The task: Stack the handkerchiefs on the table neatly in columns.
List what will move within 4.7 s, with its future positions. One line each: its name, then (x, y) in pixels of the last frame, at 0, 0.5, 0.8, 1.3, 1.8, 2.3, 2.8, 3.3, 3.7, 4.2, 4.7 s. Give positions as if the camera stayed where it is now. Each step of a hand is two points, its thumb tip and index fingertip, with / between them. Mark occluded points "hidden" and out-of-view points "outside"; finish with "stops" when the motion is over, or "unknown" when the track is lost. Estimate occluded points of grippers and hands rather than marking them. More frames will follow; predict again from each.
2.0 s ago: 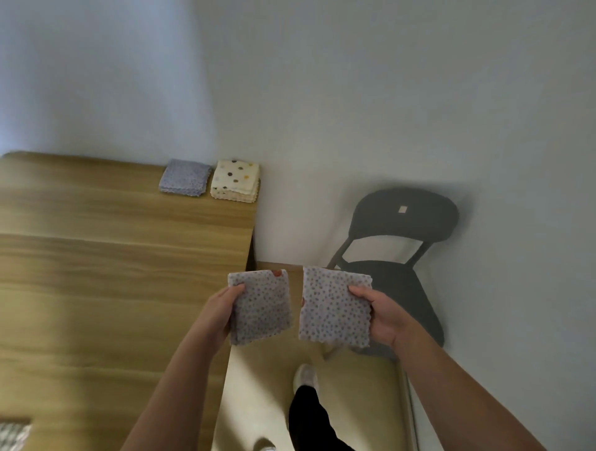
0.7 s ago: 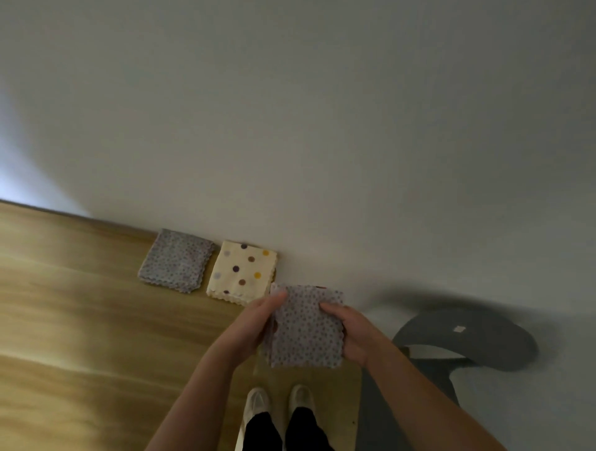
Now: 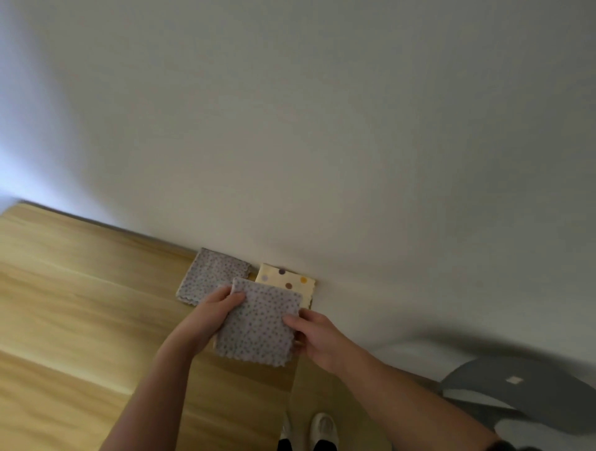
purple floral handkerchief: (259, 322) (217, 282) (220, 276) (219, 274) (214, 271) stops
left hand: (243, 293)/(251, 292) (195, 253)/(195, 264) (197, 249)/(197, 260) (198, 252)/(193, 255) (206, 277)/(205, 257) (215, 304)/(215, 280) outside outside outside outside unknown
right hand: (281, 318)/(279, 313) (233, 281)/(228, 282) (235, 273)/(233, 278) (237, 270)/(248, 262) (224, 284)/(232, 256) (261, 303)/(267, 271) outside/(365, 441) outside outside outside unknown

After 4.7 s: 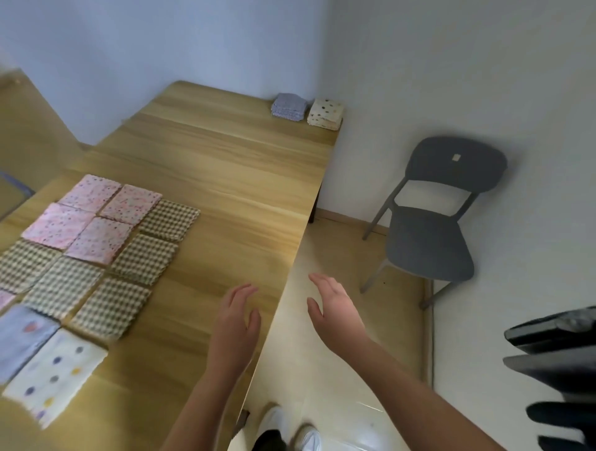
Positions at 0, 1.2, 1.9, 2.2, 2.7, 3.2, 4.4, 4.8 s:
purple handkerchief with orange fruit motif: (19, 340) outside (13, 408) (43, 401) (47, 405) (133, 429) (339, 239) (347, 186)
cream polka-dot handkerchief: (56, 376) (1, 387) (93, 424) (108, 419) (128, 418) outside (390, 262) (388, 209)
left hand: (252, 310)/(256, 288) (28, 370)/(31, 339) (89, 395)/(104, 378) (72, 377)/(63, 357) (86, 380)/(85, 375) (159, 399)/(174, 387) (326, 249)/(333, 247) (337, 198)/(335, 203)
right hand: (311, 296)/(309, 272) (37, 418)/(52, 379) (150, 429)/(154, 411) (160, 395)/(190, 366) (169, 402)/(190, 394) (264, 435)/(257, 422) (400, 260)/(388, 262) (396, 211)/(387, 212)

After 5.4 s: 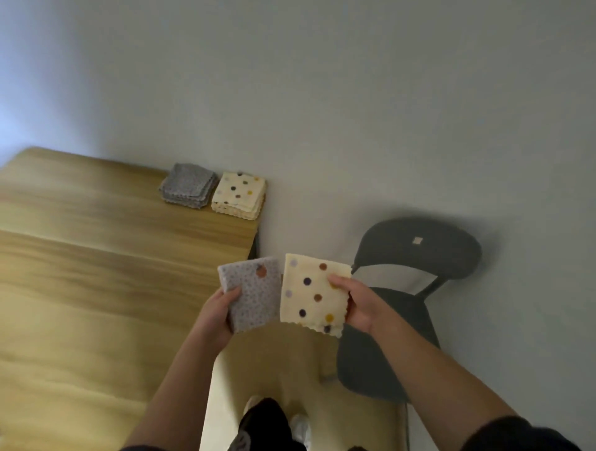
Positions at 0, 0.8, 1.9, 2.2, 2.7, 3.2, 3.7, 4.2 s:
purple handkerchief with orange fruit motif: (251, 294) (199, 208) (180, 187) (181, 186) (188, 167) (185, 170) (188, 177) (187, 179)
cream polka-dot handkerchief: (315, 294) (250, 184) (239, 189) (239, 190) (243, 186) stops
left hand: (241, 289)/(247, 280) (188, 202)/(195, 211) (169, 183)/(178, 188) (171, 182)/(179, 186) (180, 163)/(188, 170) (171, 162)/(170, 171) (171, 168)/(167, 170) (200, 174)/(196, 170)
right hand: (326, 279)/(317, 279) (258, 172)/(254, 176) (244, 177)/(242, 179) (244, 175)/(248, 181) (219, 156)/(224, 163) (200, 175)/(200, 173) (204, 176)/(210, 178) (217, 186)/(218, 178)

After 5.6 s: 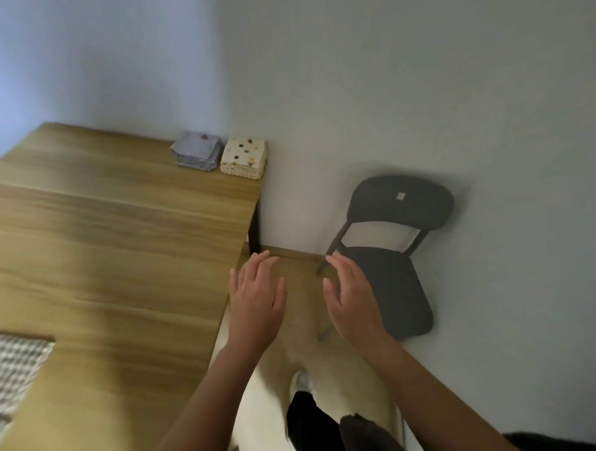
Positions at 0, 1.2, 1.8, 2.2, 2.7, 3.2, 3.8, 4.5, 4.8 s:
left hand: (279, 278)/(278, 262) outside outside outside outside outside outside outside outside
right hand: (326, 277)/(327, 257) outside outside outside outside outside outside outside outside

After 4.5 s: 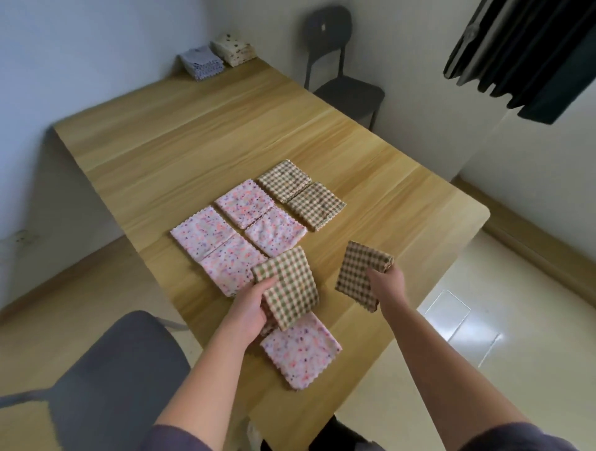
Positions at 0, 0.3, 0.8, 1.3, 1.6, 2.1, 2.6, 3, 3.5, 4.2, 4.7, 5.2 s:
brown checkered handkerchief: (288, 285) (248, 281) (205, 271) (196, 262) (197, 226) (203, 156) (189, 152) hidden hidden hidden hidden hidden
brown checkered handkerchief: (363, 274) (340, 277) (281, 294) (287, 290) (260, 255) (245, 199) (205, 171) (172, 130) (131, 88) (162, 92) (164, 88) (175, 86)
left hand: (279, 278)/(280, 272) (233, 277)/(240, 269) (183, 263)/(193, 259) (170, 255)/(181, 251) (168, 216)/(183, 215) (185, 138)/(197, 142) (173, 136)/(186, 142) (147, 101)/(158, 104) (97, 40)/(126, 70) (142, 76)/(148, 78) (142, 90)/(139, 74) (162, 102)/(167, 79)
right hand: (369, 272)/(372, 262) (344, 273)/(343, 269) (282, 288)/(279, 287) (285, 286)/(283, 286) (258, 245)/(257, 246) (244, 184)/(244, 189) (203, 145)/(201, 154) (168, 104)/(167, 110) (132, 70)/(133, 78) (169, 73)/(171, 73) (169, 79)/(176, 71) (173, 78)/(183, 71)

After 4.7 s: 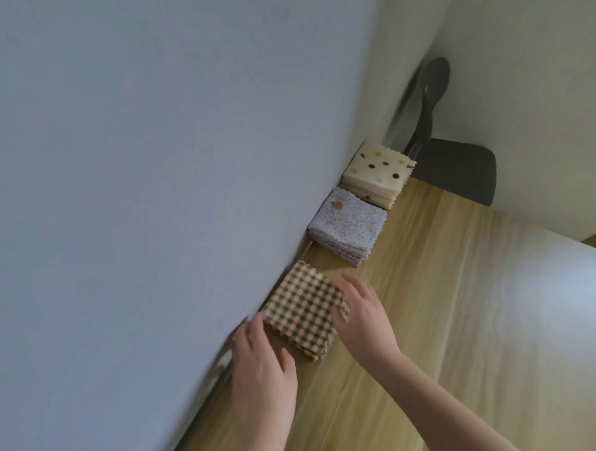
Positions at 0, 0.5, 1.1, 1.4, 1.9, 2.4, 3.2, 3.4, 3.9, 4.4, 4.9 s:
brown checkered handkerchief: (304, 310) (310, 288) (305, 281) stops
brown checkered handkerchief: outside outside outside outside outside outside outside outside outside outside (376, 384)
left hand: (287, 354)/(266, 316) (310, 342)/(307, 292) (357, 356)/(359, 310) outside/(542, 426) outside outside outside outside outside outside (362, 390)/(358, 376)
right hand: (334, 306)/(333, 276) (336, 298)/(340, 269) (408, 351)/(408, 314) outside/(593, 447) outside outside outside outside outside outside (397, 378)/(387, 367)

